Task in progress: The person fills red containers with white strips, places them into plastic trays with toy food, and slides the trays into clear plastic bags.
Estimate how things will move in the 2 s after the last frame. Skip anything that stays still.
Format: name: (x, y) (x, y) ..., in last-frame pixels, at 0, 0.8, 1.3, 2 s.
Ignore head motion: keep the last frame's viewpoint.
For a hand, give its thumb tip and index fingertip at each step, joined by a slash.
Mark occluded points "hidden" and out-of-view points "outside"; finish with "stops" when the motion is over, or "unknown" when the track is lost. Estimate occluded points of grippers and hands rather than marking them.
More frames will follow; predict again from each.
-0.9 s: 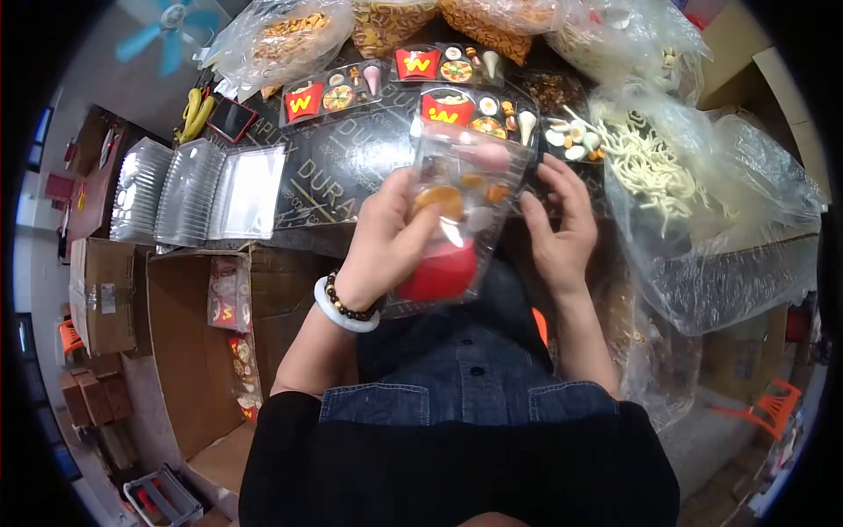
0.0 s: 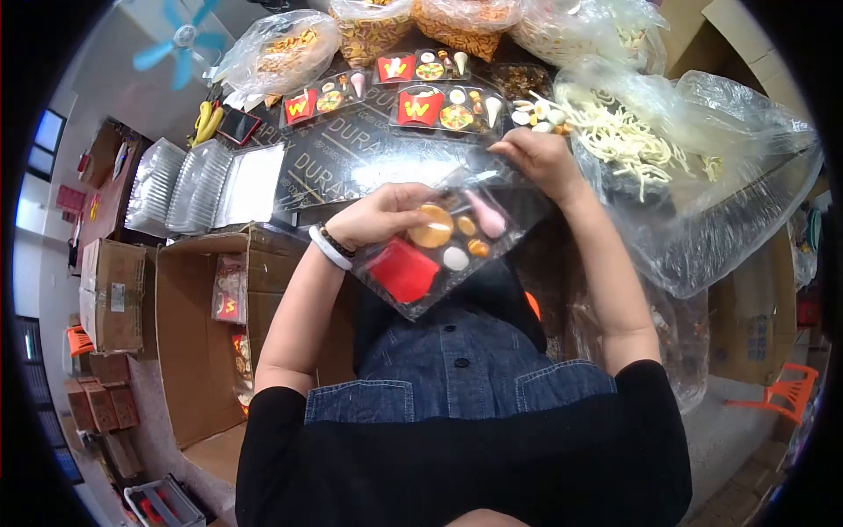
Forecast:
toy food tray in clear plastic bag: (433, 245) (371, 170) (356, 171) (332, 163)
left hand: (432, 215)/(447, 198) (362, 178)/(382, 150) (328, 178)/(307, 161) (235, 178)/(234, 182)
right hand: (502, 146)/(507, 137) (429, 141)/(420, 137) (393, 161)/(397, 154) (365, 152)/(370, 143)

